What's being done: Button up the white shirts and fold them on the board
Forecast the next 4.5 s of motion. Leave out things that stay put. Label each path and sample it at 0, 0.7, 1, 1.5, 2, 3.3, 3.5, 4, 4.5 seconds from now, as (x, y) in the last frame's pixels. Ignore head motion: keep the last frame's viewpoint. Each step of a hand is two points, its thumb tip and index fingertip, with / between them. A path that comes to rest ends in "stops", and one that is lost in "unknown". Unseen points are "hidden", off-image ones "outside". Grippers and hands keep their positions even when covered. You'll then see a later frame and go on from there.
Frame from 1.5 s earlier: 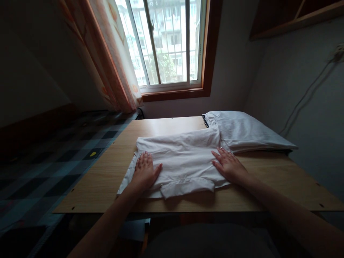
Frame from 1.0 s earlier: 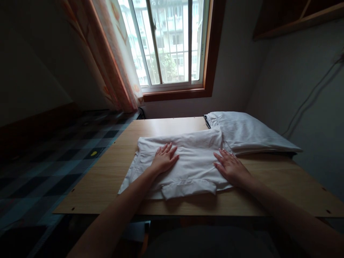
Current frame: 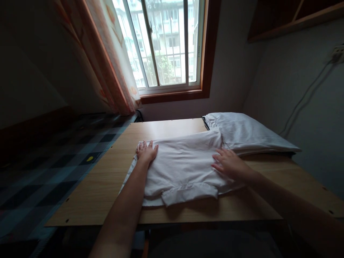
left hand: (157, 145)/(151, 142) (157, 145)/(150, 142) (157, 145)/(150, 142) (157, 145)/(150, 141) (156, 145)/(151, 142) (174, 146)/(173, 140) (189, 160)/(183, 150) (174, 171)/(171, 160) unknown
right hand: (210, 164)/(211, 155) (170, 149)/(171, 142) (181, 142)/(184, 136) (198, 138)/(200, 133) (204, 136)/(207, 132) (207, 159)/(207, 150) (207, 159)/(207, 150) (208, 159)/(207, 151) (197, 174)/(192, 164)

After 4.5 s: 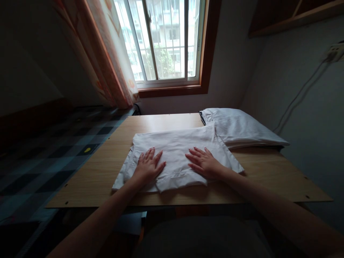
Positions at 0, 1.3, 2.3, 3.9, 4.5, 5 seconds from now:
white collared shirt: (176, 157) (176, 157) (175, 157) (236, 125) stops
right hand: (190, 165)/(186, 156) (217, 152)/(215, 147) (214, 144)/(218, 146) (253, 127)/(258, 130) (246, 136)/(246, 137) (241, 134)/(239, 130)

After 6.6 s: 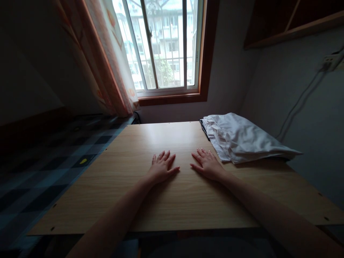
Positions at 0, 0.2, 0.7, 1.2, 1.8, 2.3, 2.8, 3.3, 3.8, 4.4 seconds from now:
white collared shirt: (240, 138) (240, 138) (240, 138) (242, 136) (219, 156) (207, 157) (191, 181) (196, 179) stops
right hand: (191, 165)/(192, 154) (191, 165)/(192, 155) (225, 140)/(226, 135) (231, 137)/(229, 139) (193, 179)/(195, 183) (216, 142)/(210, 144) unknown

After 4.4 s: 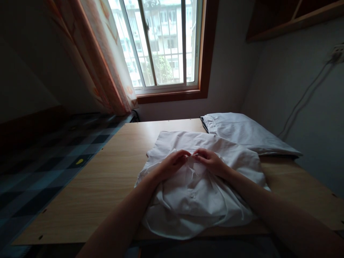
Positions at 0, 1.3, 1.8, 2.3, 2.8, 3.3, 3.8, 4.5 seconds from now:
white collared shirt: (199, 181) (200, 182) (199, 182) (197, 182) (197, 178) (196, 175) (195, 171) (197, 172)
left hand: (187, 160)/(191, 158) (191, 159)/(188, 162) (194, 154)/(191, 157) (174, 139)/(171, 147) (190, 159)/(193, 158) (188, 159)/(193, 158) (189, 157)/(189, 157) (189, 157)/(192, 158)
right hand: (194, 157)/(193, 159) (194, 157)/(193, 156) (196, 154)/(195, 153) (208, 140)/(207, 142) (214, 134)/(213, 136) (219, 132)/(220, 132) (212, 137)/(212, 135) (197, 156)/(201, 159)

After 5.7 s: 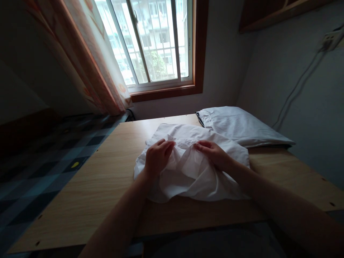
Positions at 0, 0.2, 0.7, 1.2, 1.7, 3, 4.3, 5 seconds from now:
left hand: (173, 145)/(174, 145) (159, 137)/(159, 138) (177, 148)/(182, 141) (183, 158)/(188, 155) (189, 159)/(191, 158) (185, 156)/(190, 154) (186, 156)/(187, 156) (187, 155)/(187, 157)
right hand: (195, 146)/(194, 150) (208, 132)/(207, 134) (207, 131)/(207, 135) (208, 133)/(206, 138) (205, 138)/(203, 136) (191, 157)/(186, 155) (188, 156)/(189, 160) (190, 152)/(190, 157)

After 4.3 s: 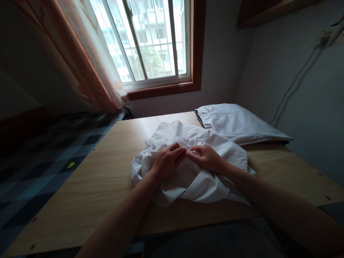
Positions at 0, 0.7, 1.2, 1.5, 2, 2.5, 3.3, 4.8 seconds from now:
white collared shirt: (190, 165) (191, 165) (191, 165) (190, 162) (187, 147) (192, 155) (182, 142) (201, 163)
left hand: (184, 154)/(186, 154) (186, 153)/(185, 155) (186, 154)/(185, 155) (176, 142)/(175, 145) (138, 128)/(139, 130) (184, 150)/(189, 143) (159, 139)/(163, 134) (179, 148)/(183, 145)
right hand: (187, 154)/(187, 158) (189, 150)/(189, 155) (189, 152)/(188, 155) (193, 145)/(191, 147) (222, 120)/(219, 123) (211, 123)/(209, 125) (208, 147)/(209, 152) (191, 150)/(189, 150)

